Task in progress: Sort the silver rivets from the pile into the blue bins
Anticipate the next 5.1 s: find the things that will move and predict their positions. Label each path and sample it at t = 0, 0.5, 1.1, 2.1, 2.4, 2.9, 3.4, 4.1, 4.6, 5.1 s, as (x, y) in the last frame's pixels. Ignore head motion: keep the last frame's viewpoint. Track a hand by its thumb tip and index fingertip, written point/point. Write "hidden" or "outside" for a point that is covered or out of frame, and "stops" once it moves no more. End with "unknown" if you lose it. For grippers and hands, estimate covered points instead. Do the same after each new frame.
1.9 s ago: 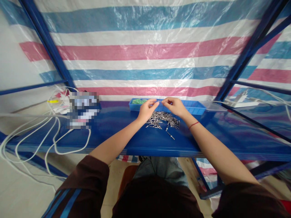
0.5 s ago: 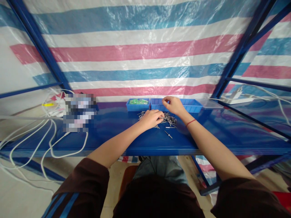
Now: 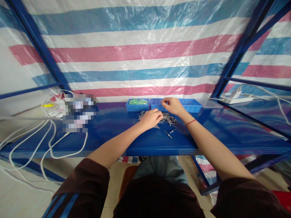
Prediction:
silver rivet: (169, 135) (169, 135) (169, 135) (169, 129) hidden hidden hidden hidden hidden hidden
left hand: (162, 116)/(162, 118) (156, 107)/(156, 109) (155, 105)/(154, 103) (169, 128)/(168, 128) (156, 113)/(156, 114) (158, 115)/(158, 114) (163, 121)/(162, 122) (160, 110)/(158, 112) (156, 107)/(156, 108) (156, 106)/(156, 106)
right hand: (163, 103)/(160, 105) (156, 105)/(156, 106) (158, 103)/(158, 106) (174, 129)/(174, 127) (174, 130)/(170, 131) (164, 110)/(161, 110) (165, 115)/(163, 116) (161, 113)/(161, 116) (158, 109)/(157, 111) (158, 106)/(158, 107)

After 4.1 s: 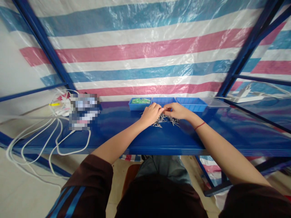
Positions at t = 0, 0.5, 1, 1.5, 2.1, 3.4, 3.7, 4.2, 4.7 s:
silver rivet: hidden (160, 108) (160, 104) (165, 93) hidden hidden hidden hidden hidden
silver rivet: hidden hidden hidden hidden hidden (161, 105) (159, 104) (167, 96) hidden
left hand: (163, 109)/(161, 111) (159, 106)/(159, 107) (159, 105)/(159, 105) (156, 104)/(157, 102) (160, 114)/(162, 115) (161, 108)/(161, 110) (159, 106)/(158, 107) (161, 111)/(162, 110) (174, 125)/(175, 126)
right hand: (164, 113)/(164, 115) (160, 108)/(160, 110) (161, 105)/(161, 106) (165, 93)/(166, 97) (173, 110)/(171, 112) (160, 104)/(161, 105) (161, 104)/(159, 104) (168, 96)/(168, 97) (167, 102)/(166, 104)

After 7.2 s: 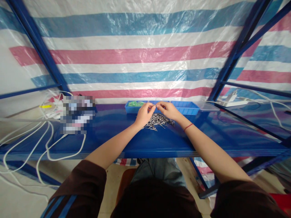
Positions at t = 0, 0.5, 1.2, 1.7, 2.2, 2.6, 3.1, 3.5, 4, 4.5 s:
silver rivet: hidden hidden hidden hidden hidden hidden hidden hidden (160, 114) (156, 107)
left hand: (154, 107)/(154, 108) (158, 121)/(161, 122) (159, 123)/(161, 123) (160, 123)/(160, 124) (161, 123)/(160, 123) (159, 123)/(160, 125) (160, 123)/(160, 123) (160, 123)/(159, 123) (160, 118)/(161, 118) (154, 109)/(152, 104)
right hand: (157, 106)/(155, 108) (164, 101)/(164, 100) (160, 107)/(158, 107) (159, 108)/(157, 108) (158, 110)/(156, 110) (158, 110)/(156, 110) (158, 110)/(156, 111) (158, 111)/(156, 112) (160, 109)/(158, 110) (157, 107)/(156, 110)

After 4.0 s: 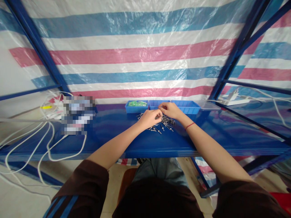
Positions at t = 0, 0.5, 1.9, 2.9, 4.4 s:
silver rivet: (161, 113) (156, 107) (159, 101) hidden hidden
left hand: (161, 118)/(161, 118) (154, 108)/(152, 104) (152, 108)/(152, 106) (155, 118)/(157, 118) (156, 110)/(155, 111)
right hand: (160, 109)/(158, 110) (157, 107)/(156, 110) (161, 103)/(160, 105) (163, 116)/(161, 116) (156, 108)/(155, 108)

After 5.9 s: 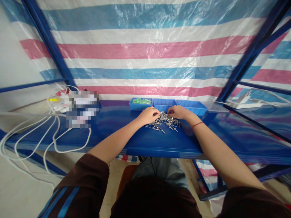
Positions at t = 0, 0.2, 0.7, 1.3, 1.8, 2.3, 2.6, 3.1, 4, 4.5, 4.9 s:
silver rivet: hidden hidden hidden hidden hidden hidden hidden hidden (161, 107) (167, 98) hidden
left hand: (159, 115)/(160, 116) (159, 115)/(160, 116) (159, 116)/(160, 117) (160, 116)/(161, 117) (159, 116)/(161, 117) (159, 116)/(160, 117) (159, 116)/(160, 118) (159, 117)/(160, 116) (162, 110)/(161, 111) (159, 109)/(159, 106) (158, 113)/(159, 113)
right hand: (169, 115)/(167, 115) (169, 115)/(166, 115) (171, 116)/(168, 115) (170, 117)/(167, 116) (169, 119)/(166, 117) (171, 116)/(168, 114) (175, 115)/(171, 116) (172, 116)/(171, 117) (160, 106)/(159, 107) (167, 98)/(167, 101) (168, 100)/(170, 102)

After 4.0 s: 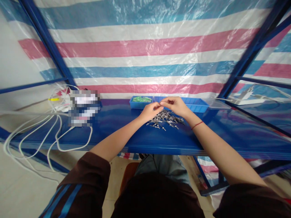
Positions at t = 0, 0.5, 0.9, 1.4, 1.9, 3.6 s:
silver rivet: (161, 105) (167, 95) hidden hidden hidden hidden
left hand: (163, 108)/(161, 109) (160, 106)/(159, 104) (158, 111)/(160, 111) (158, 113)/(160, 113) (161, 108)/(161, 105) unknown
right hand: (160, 103)/(159, 105) (168, 96)/(167, 99) (168, 98)/(170, 100) (174, 112)/(171, 113) (164, 108)/(164, 109) (172, 93)/(172, 91)

